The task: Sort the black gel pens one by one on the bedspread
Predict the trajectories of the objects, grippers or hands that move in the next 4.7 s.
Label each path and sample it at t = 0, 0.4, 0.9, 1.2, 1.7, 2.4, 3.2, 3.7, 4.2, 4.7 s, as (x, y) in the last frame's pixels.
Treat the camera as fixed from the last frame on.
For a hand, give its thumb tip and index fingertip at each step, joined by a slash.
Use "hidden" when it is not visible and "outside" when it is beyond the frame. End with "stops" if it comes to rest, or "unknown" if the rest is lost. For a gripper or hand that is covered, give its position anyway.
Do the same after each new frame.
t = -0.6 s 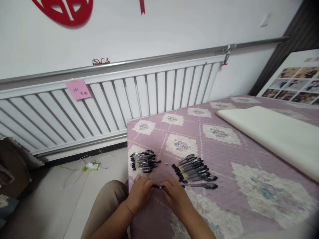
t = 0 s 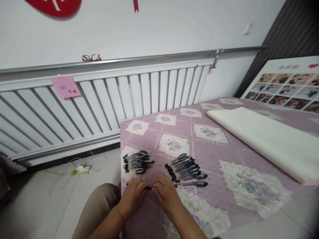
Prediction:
black gel pen: (147, 188) (145, 187) (146, 187) (146, 187) (146, 187) (146, 187) (142, 181) (145, 184) stops
clear pen cap with black clip: hidden hidden hidden hidden hidden hidden (157, 190) (161, 184) (155, 187) (157, 185)
left hand: (145, 189)/(148, 187) (145, 188)/(148, 186) (146, 188)/(148, 186) (146, 187)/(147, 186) (146, 187)/(148, 186) (146, 188)/(148, 186) (140, 183)/(146, 179) (142, 184)/(148, 181) (145, 187)/(148, 182) (144, 185)/(146, 185)
right hand: (153, 187)/(155, 191) (154, 189)/(153, 187) (154, 188)/(153, 188) (153, 187)/(153, 187) (153, 187)/(153, 186) (153, 188)/(153, 189) (162, 191)/(161, 190) (164, 186)/(161, 183) (157, 188)/(153, 186) (161, 186)/(157, 184)

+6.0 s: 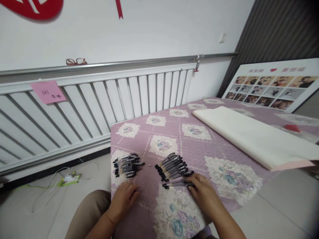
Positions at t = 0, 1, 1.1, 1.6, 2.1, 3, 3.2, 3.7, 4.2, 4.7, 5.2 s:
left hand: (137, 191)/(139, 188) (137, 190)/(139, 189) (137, 190)/(139, 189) (137, 190)/(139, 189) (137, 190)/(139, 188) (169, 203)/(164, 184) (169, 207)/(165, 185) (170, 195)/(163, 173) (172, 191)/(165, 170) stops
right hand: (192, 186)/(186, 180) (166, 183)/(166, 170) (168, 183)/(166, 170) (174, 190)/(178, 169) (176, 187)/(179, 167) (188, 169)/(190, 160) (186, 167)/(187, 160) (173, 167)/(170, 158) (174, 175)/(170, 165) (174, 179)/(170, 166) (172, 179)/(169, 165)

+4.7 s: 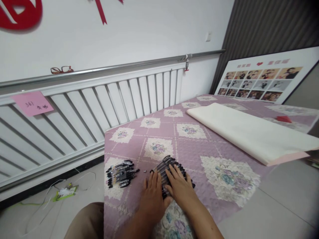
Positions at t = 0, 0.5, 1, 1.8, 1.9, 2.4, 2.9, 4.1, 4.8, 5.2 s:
black gel pen: hidden hidden hidden hidden hidden hidden hidden (119, 175) (124, 185) (124, 186)
small silver pen tip: (145, 171) (145, 171) (145, 171) (145, 171) (145, 171) hidden hidden (142, 174) (146, 185) (146, 184)
left hand: (167, 196)/(160, 174) (167, 197)/(161, 175) (161, 194)/(157, 176) (122, 178)/(125, 178) (123, 177)/(125, 179) (124, 184)/(125, 185) (126, 181)/(127, 183) (119, 177)/(124, 174) (123, 184)/(126, 189) (123, 189)/(127, 189)
right hand: (169, 184)/(164, 170) (167, 184)/(164, 169) (156, 191)/(152, 185) (141, 197)/(140, 196) (140, 193)/(139, 193) (135, 177)/(132, 174) (136, 180)/(133, 179) (141, 175)/(140, 175) (141, 184)/(145, 181) (142, 183)/(146, 183)

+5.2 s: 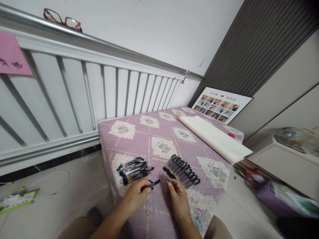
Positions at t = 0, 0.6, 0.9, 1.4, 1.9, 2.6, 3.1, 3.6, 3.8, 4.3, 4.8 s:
black gel pen: (149, 186) (149, 192) (149, 193) (148, 191) (149, 191) (149, 191) (149, 191) (148, 191) (148, 190) (148, 191) (145, 188)
small silver pen tip: (168, 182) (168, 183) (164, 183) (169, 185) (164, 189) (161, 190) (161, 190) (161, 189) (161, 188) (160, 189) (159, 186)
left hand: (149, 189)/(152, 188) (147, 193)/(151, 195) (147, 194)/(152, 195) (147, 193)/(151, 194) (146, 192)/(151, 192) (146, 192)/(151, 193) (146, 193)/(151, 193) (146, 193)/(150, 193) (145, 192)/(150, 192) (145, 192)/(150, 192) (144, 189)/(149, 189)
right hand: (168, 182)/(167, 181) (169, 183)/(168, 182) (165, 183)/(163, 183) (170, 184)/(168, 187) (166, 185)/(166, 191) (162, 189)/(161, 188) (160, 190)/(159, 190) (161, 187)/(161, 197) (163, 187)/(160, 182) (161, 188)/(159, 187) (163, 185)/(160, 190)

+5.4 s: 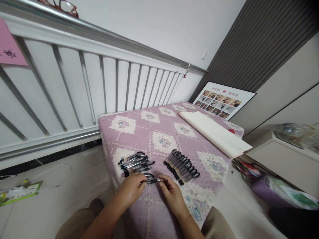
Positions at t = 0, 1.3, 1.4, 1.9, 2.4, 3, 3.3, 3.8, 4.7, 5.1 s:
black gel pen: (146, 181) (147, 183) (144, 179) (138, 172) (138, 173) (138, 177) (145, 181) (150, 182) (186, 175) (188, 174)
clear pen cap with black clip: hidden hidden (150, 182) (149, 180) (157, 177) (163, 177) (156, 180) (157, 181) (194, 170) (195, 170)
left hand: (144, 183)/(149, 182) (144, 183)/(149, 183) (143, 179)/(147, 178) (140, 173)/(143, 172) (138, 174)/(141, 175) (139, 178)/(141, 179) (143, 182)/(146, 182) (145, 184)/(151, 183) (152, 186)/(156, 186) (152, 185)/(155, 185)
right hand: (160, 182)/(158, 177) (161, 180)/(159, 183) (161, 180)/(158, 180) (153, 184)/(152, 180) (161, 180)/(162, 179) (167, 178)/(165, 174) (161, 180)/(159, 176) (161, 180)/(159, 177) (196, 166)/(195, 164) (194, 162)/(192, 160)

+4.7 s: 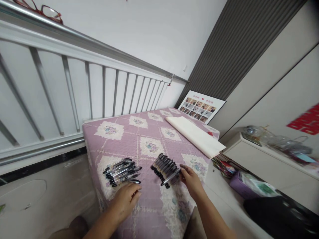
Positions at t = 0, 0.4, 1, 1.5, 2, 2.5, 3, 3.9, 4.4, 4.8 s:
black gel pen: hidden hidden hidden (125, 177) (127, 177) (129, 186) (131, 189) (124, 185) (121, 187) (121, 186)
clear pen cap with black clip: (135, 181) (135, 181) (135, 181) (135, 181) (139, 187) (141, 187) (141, 187) (142, 185) hidden hidden
left hand: (139, 192)/(142, 191) (138, 191)/(142, 190) (132, 184)/(137, 182) (122, 176)/(124, 177) (124, 182)/(124, 182) (125, 189)/(127, 189) (129, 193)/(130, 189) (123, 191)/(123, 184) (120, 191)/(119, 180) (120, 190)/(118, 179)
right hand: (180, 167)/(179, 165) (177, 164)/(177, 162) (184, 168)/(183, 167) (143, 184)/(140, 183) (144, 188)/(139, 185) (144, 191)/(140, 185) (146, 190)/(141, 189) (148, 188)/(143, 187) (136, 184)/(132, 184) (129, 176)/(127, 176)

